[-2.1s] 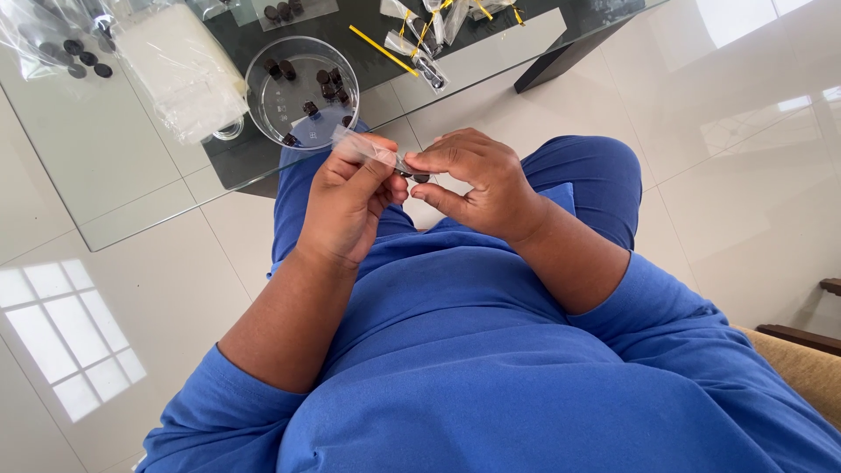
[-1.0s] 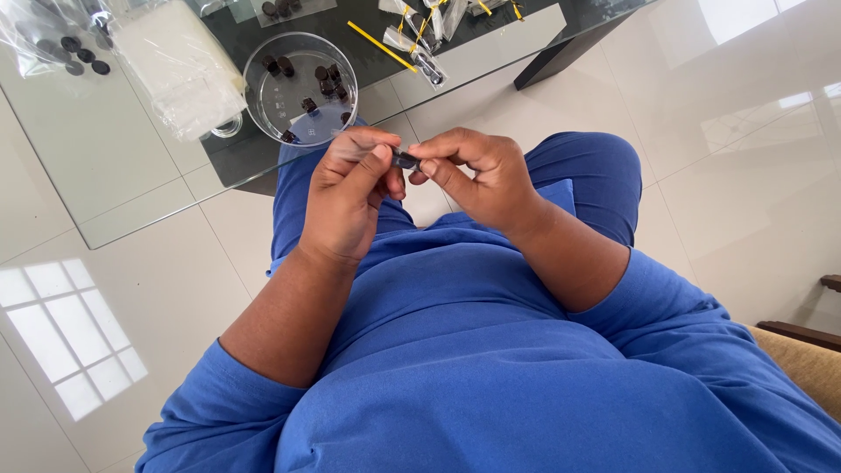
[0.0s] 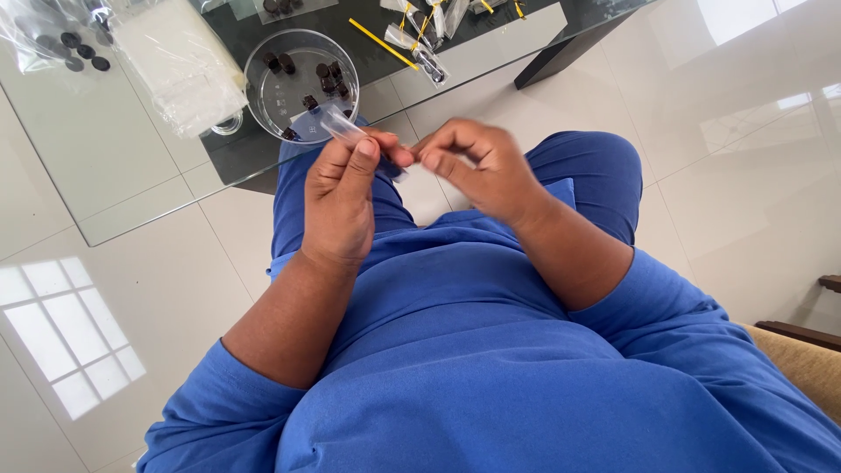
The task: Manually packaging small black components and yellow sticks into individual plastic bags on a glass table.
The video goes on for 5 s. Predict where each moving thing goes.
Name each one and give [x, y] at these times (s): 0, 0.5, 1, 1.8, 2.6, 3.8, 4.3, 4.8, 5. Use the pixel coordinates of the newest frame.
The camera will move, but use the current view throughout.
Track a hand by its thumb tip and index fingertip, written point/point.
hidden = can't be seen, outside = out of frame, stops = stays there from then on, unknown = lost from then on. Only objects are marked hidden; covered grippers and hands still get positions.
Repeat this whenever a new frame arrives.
small clear bag of black pieces: [361, 142] [421, 182] [420, 174] [381, 160] [383, 155] [416, 169] [419, 185] [421, 169] [420, 173]
yellow twist tie: [382, 43] [382, 43] [382, 43] [382, 43] [430, 108] [414, 166] [420, 183] [426, 169] [427, 170]
left hand: [371, 141]/[396, 140] [435, 178]/[434, 200] [415, 168]/[434, 186] [381, 161]/[390, 165] [383, 154]/[390, 158] [409, 167]/[417, 167] [415, 186]/[416, 180] [411, 167]/[413, 173] [422, 176]/[423, 171]
right hand: [422, 159]/[419, 156] [421, 177]/[420, 169] [419, 172]/[423, 162] [395, 88]/[391, 51] [440, 117]/[442, 120] [419, 173]/[425, 174] [420, 181]/[425, 178] [424, 168]/[430, 172] [422, 168]/[430, 174]

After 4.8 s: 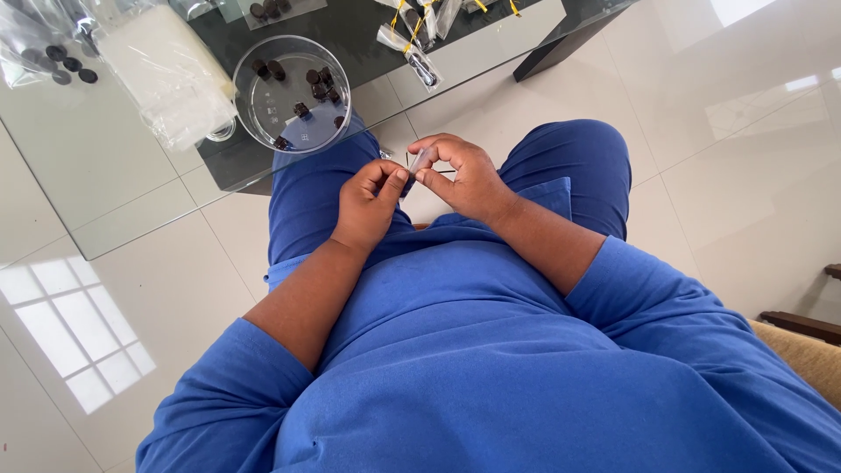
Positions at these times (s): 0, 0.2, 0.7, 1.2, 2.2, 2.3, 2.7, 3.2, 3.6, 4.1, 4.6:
small clear bag of black pieces: [414, 172] [413, 175] [410, 194] [410, 205] [396, 182] [393, 178] [399, 177] [395, 180] [397, 193] [411, 177] [412, 162]
yellow twist tie: [418, 173] [420, 174] [419, 181] [422, 193] [399, 180] [404, 177] [412, 183] [406, 181] [402, 191] [418, 178] [422, 175]
left hand: [404, 170]/[406, 175] [415, 178]/[416, 174] [409, 183]/[408, 190] [414, 190]/[417, 201] [391, 167]/[400, 175] [390, 166]/[398, 173] [413, 186]/[407, 183] [401, 178]/[401, 180] [405, 186]/[407, 182] [416, 185]/[423, 187] [414, 192]/[424, 189]
right hand: [416, 171]/[423, 175] [415, 171]/[423, 177] [413, 190]/[411, 166] [408, 203]/[419, 190] [400, 182]/[412, 186] [401, 177]/[410, 184] [411, 177]/[417, 182] [410, 178]/[413, 177] [402, 184]/[405, 184] [429, 183]/[427, 182] [429, 176]/[427, 175]

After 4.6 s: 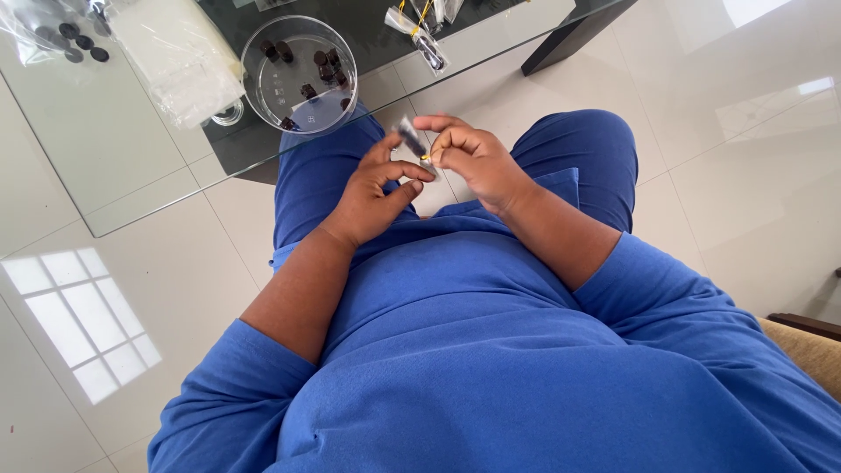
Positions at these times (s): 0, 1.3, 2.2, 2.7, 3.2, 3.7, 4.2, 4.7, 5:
small clear bag of black pieces: [417, 147] [416, 188] [405, 172] [483, 39] hidden hidden hidden hidden hidden
yellow twist tie: [426, 159] [419, 177] [413, 179] [495, 40] hidden hidden hidden hidden hidden
left hand: [418, 177]/[428, 174] [364, 141]/[427, 150] [356, 130]/[429, 139] [359, 135]/[413, 138] [374, 141]/[408, 138] [383, 142]/[412, 134] [369, 147]/[397, 134] [395, 168]/[416, 152] [403, 169]/[423, 154]
right hand: [433, 161]/[431, 161] [423, 170]/[422, 169] [417, 171]/[418, 172] [500, 23]/[497, 28] unknown

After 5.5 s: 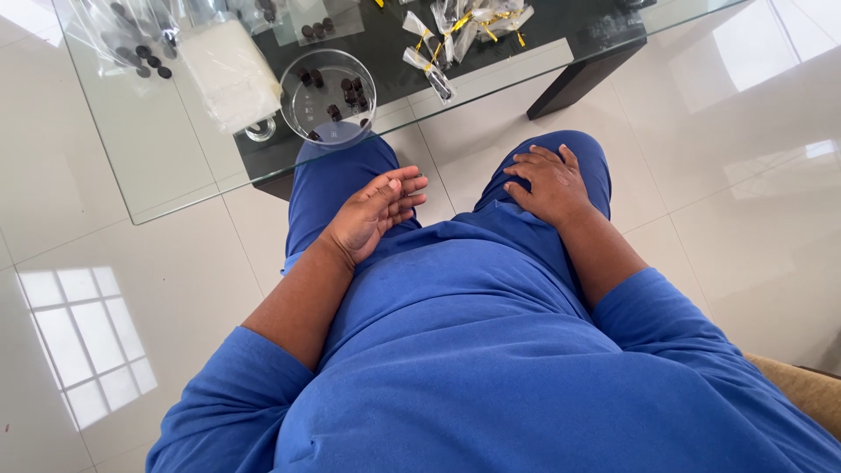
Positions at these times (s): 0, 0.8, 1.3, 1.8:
flat clear bag of black pieces: [317, 24] [317, 24] [317, 24] outside
left hand: [397, 182]/[414, 170] [403, 185]/[421, 175] [379, 180]/[401, 170] [398, 196]/[409, 178]
right hand: [508, 184]/[508, 172] [403, 84]/[397, 67] [342, 24]/[357, 22] outside

